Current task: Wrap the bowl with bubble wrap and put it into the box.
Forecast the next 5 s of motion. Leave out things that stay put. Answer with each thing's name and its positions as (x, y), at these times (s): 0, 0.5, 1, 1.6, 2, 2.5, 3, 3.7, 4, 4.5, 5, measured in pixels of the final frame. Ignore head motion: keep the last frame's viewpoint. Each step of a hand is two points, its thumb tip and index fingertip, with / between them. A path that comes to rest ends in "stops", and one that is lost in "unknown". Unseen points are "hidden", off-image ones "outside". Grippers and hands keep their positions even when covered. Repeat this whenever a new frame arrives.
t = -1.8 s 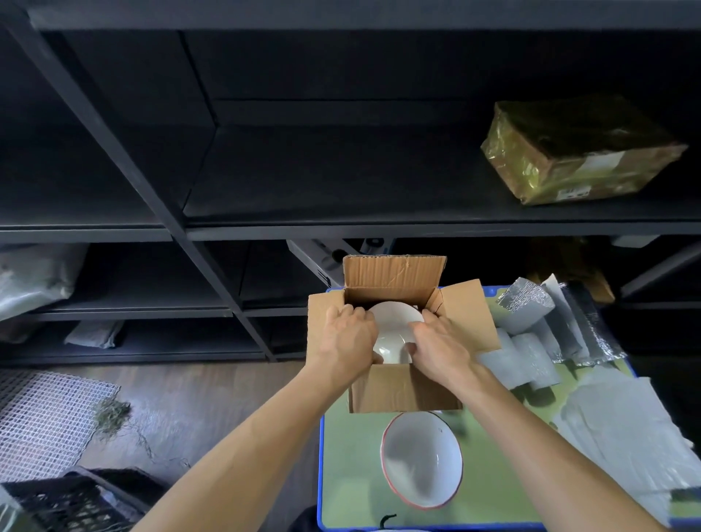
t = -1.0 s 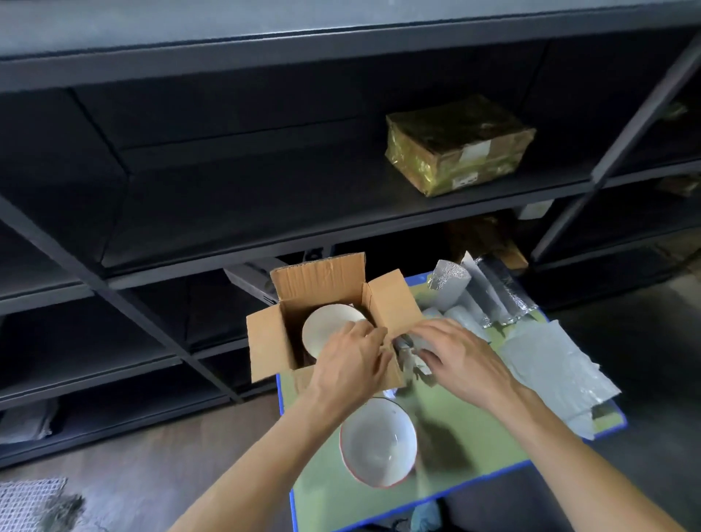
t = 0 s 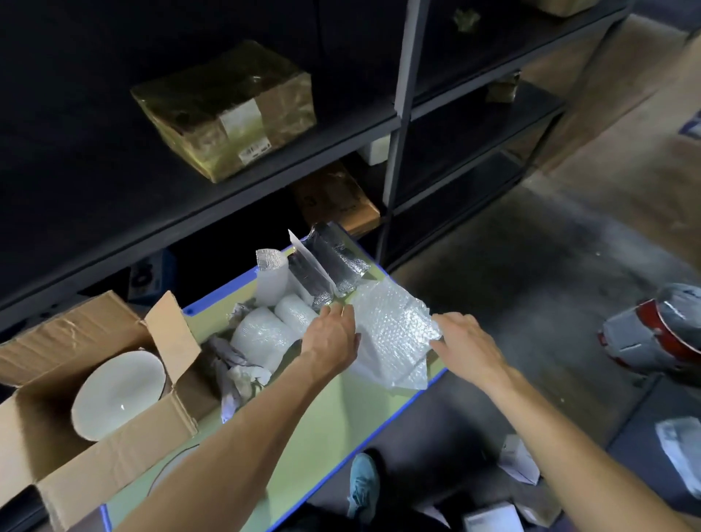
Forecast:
red-rimmed white bowl: (175, 469) (175, 469) (175, 469) (175, 469) (175, 469) (175, 469) (200, 494) (204, 505) (220, 458) (244, 387) (269, 378)
bubble wrap sheet: (392, 329) (388, 332) (386, 338) (369, 322) (336, 327) (259, 380) (236, 418) (262, 391) (302, 355) (318, 393) (298, 427)
left hand: (359, 329)/(348, 309) (343, 322)/(342, 305) (352, 308)/(344, 309) (322, 290)/(318, 294) (289, 332)/(290, 334) (150, 468)/(158, 474) (156, 516)/(147, 508) (131, 529)/(149, 516) (147, 475)/(164, 468) (174, 406)/(186, 407) (200, 399)/(207, 398)
right hand: (435, 338)/(436, 319) (439, 332)/(428, 320) (438, 318)/(416, 311) (385, 313)/(384, 317) (346, 323)/(340, 320) (264, 373)/(269, 379) (236, 411)/(254, 418) (266, 388)/(275, 391) (319, 357)/(309, 360) (304, 383)/(293, 377) (300, 327)/(263, 351)

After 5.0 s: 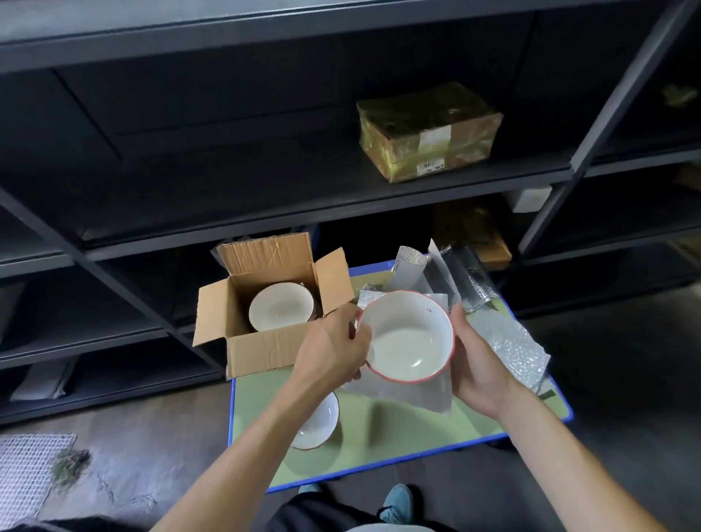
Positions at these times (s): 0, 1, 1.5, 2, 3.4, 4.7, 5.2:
red-rimmed white bowl: (405, 337) (326, 328) (281, 322) (245, 306) (269, 277) (279, 302) (276, 301)
bubble wrap sheet: (411, 389) (340, 380) (290, 374) (259, 356) (282, 318) (304, 278) (302, 277)
left hand: (363, 322)/(366, 325) (292, 327)/(295, 299) (244, 325)/(260, 320) (212, 304)/(226, 306) (230, 283)/(245, 285) (245, 303)/(247, 298) (243, 298)/(246, 299)
right hand: (453, 303)/(410, 312) (348, 312)/(339, 326) (304, 306)/(308, 327) (277, 307)/(270, 317) (302, 271)/(297, 280) (311, 299)/(314, 286) (309, 301)/(301, 273)

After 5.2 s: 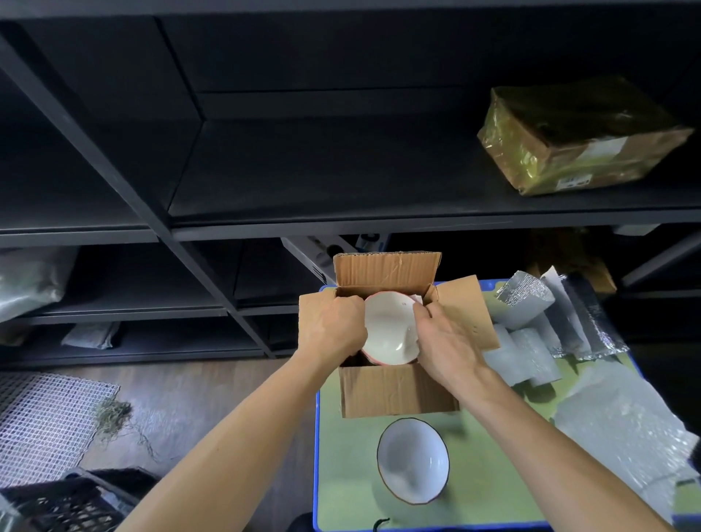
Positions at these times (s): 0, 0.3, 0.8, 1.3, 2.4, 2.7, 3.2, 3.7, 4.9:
bubble wrap sheet: (628, 423) (628, 423) (628, 423) (628, 423) (628, 423) (628, 423) (628, 423) (617, 434) (496, 432)
left hand: (356, 319)/(362, 323) (354, 311)/(356, 313) (354, 313)/(355, 316) (355, 318)/(355, 326) (457, 412)/(447, 420) (538, 425)/(526, 432) (598, 421)/(581, 400) (570, 405)/(568, 408) (420, 442)/(418, 420)
right hand: (431, 335)/(421, 297) (428, 331)/(419, 294) (429, 332)/(418, 294) (427, 334)/(417, 304) (501, 430)/(493, 416) (587, 458)/(578, 433) (679, 493)/(682, 473) (670, 485)/(674, 485) (547, 438)/(538, 441)

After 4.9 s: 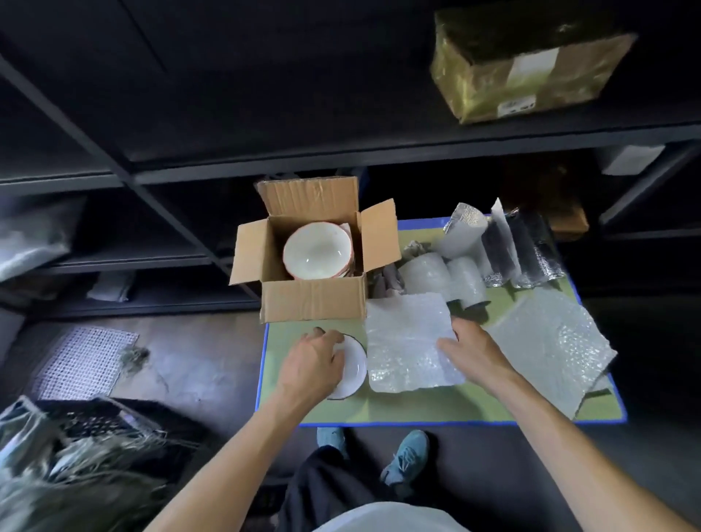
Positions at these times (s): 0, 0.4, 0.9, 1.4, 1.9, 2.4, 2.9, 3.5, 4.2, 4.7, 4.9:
brown-rimmed white bowl: (345, 366) (340, 365) (376, 367) (470, 350) (478, 346) (448, 321) (336, 275) (294, 240) (310, 241) (309, 247) (310, 247)
bubble wrap sheet: (411, 342) (407, 354) (448, 354) (483, 395) (473, 391) (437, 369) (345, 323) (302, 282) (335, 214) stops
left hand: (336, 346)/(341, 331) (316, 355)/(314, 335) (347, 347)/(353, 339) (436, 326)/(441, 324) (446, 319)/(446, 319) (423, 309)/(423, 301) (304, 271)/(307, 284) (264, 225)/(260, 251) (289, 223)/(288, 246) (288, 238)/(287, 251) (287, 241)/(294, 240)
right hand: (447, 342)/(438, 344) (438, 353)/(434, 349) (488, 363)/(472, 352) (501, 362)/(484, 355) (498, 351)/(491, 352) (471, 320)/(481, 336) (368, 256)/(389, 288) (337, 240)/(337, 258) (349, 239)/(345, 247) (352, 244)/(348, 237) (354, 251)/(349, 237)

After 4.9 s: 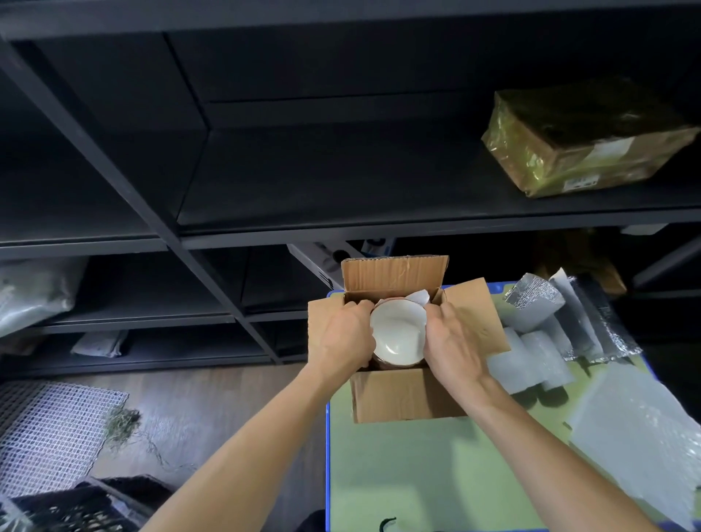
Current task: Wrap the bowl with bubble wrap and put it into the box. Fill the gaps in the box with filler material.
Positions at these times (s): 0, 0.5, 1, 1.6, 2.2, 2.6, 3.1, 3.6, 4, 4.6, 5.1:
left hand: (366, 322)/(372, 320) (366, 324)/(374, 313) (379, 339)/(382, 303) (385, 348)/(384, 302) (375, 343)/(380, 316) (380, 346)/(379, 320) (383, 355)/(381, 329) (448, 385)/(446, 384) (542, 410)/(541, 398) (570, 392)/(556, 368) (574, 389)/(564, 384)
right hand: (444, 334)/(433, 318) (438, 345)/(428, 315) (434, 354)/(430, 347) (405, 346)/(415, 338) (376, 351)/(407, 336) (375, 351)/(408, 333) (414, 367)/(428, 354) (491, 393)/(487, 383) (579, 417)/(567, 400) (619, 412)/(616, 386) (613, 404)/(616, 375)

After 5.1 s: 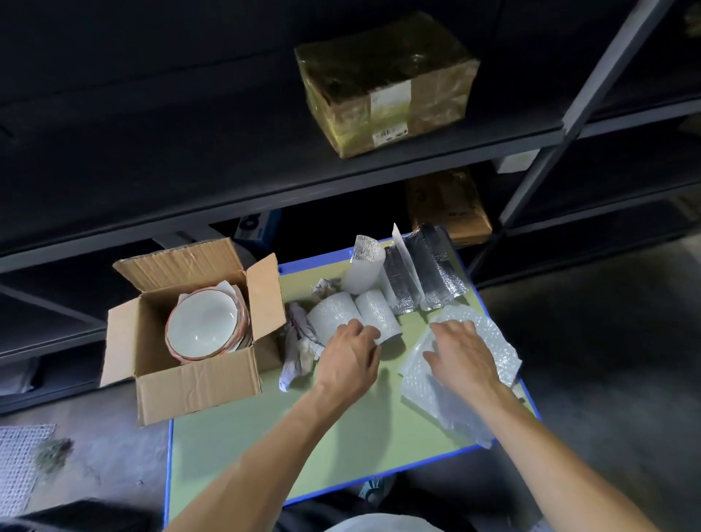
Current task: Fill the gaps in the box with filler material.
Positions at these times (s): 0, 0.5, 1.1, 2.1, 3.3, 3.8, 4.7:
bubble wrap sheet: (462, 364) (459, 372) (452, 380) (469, 385) (347, 350) (165, 308) (123, 314)
left hand: (376, 343)/(375, 340) (414, 374)/(410, 352) (420, 364)/(405, 334) (418, 365)/(408, 350) (297, 331)/(276, 352) (122, 323)/(104, 349) (121, 349)/(110, 359)
right hand: (422, 348)/(432, 319) (447, 378)/(461, 331) (469, 340)/(461, 341) (503, 347)/(471, 337) (350, 316)/(342, 319) (159, 275)/(142, 289) (107, 290)/(94, 304)

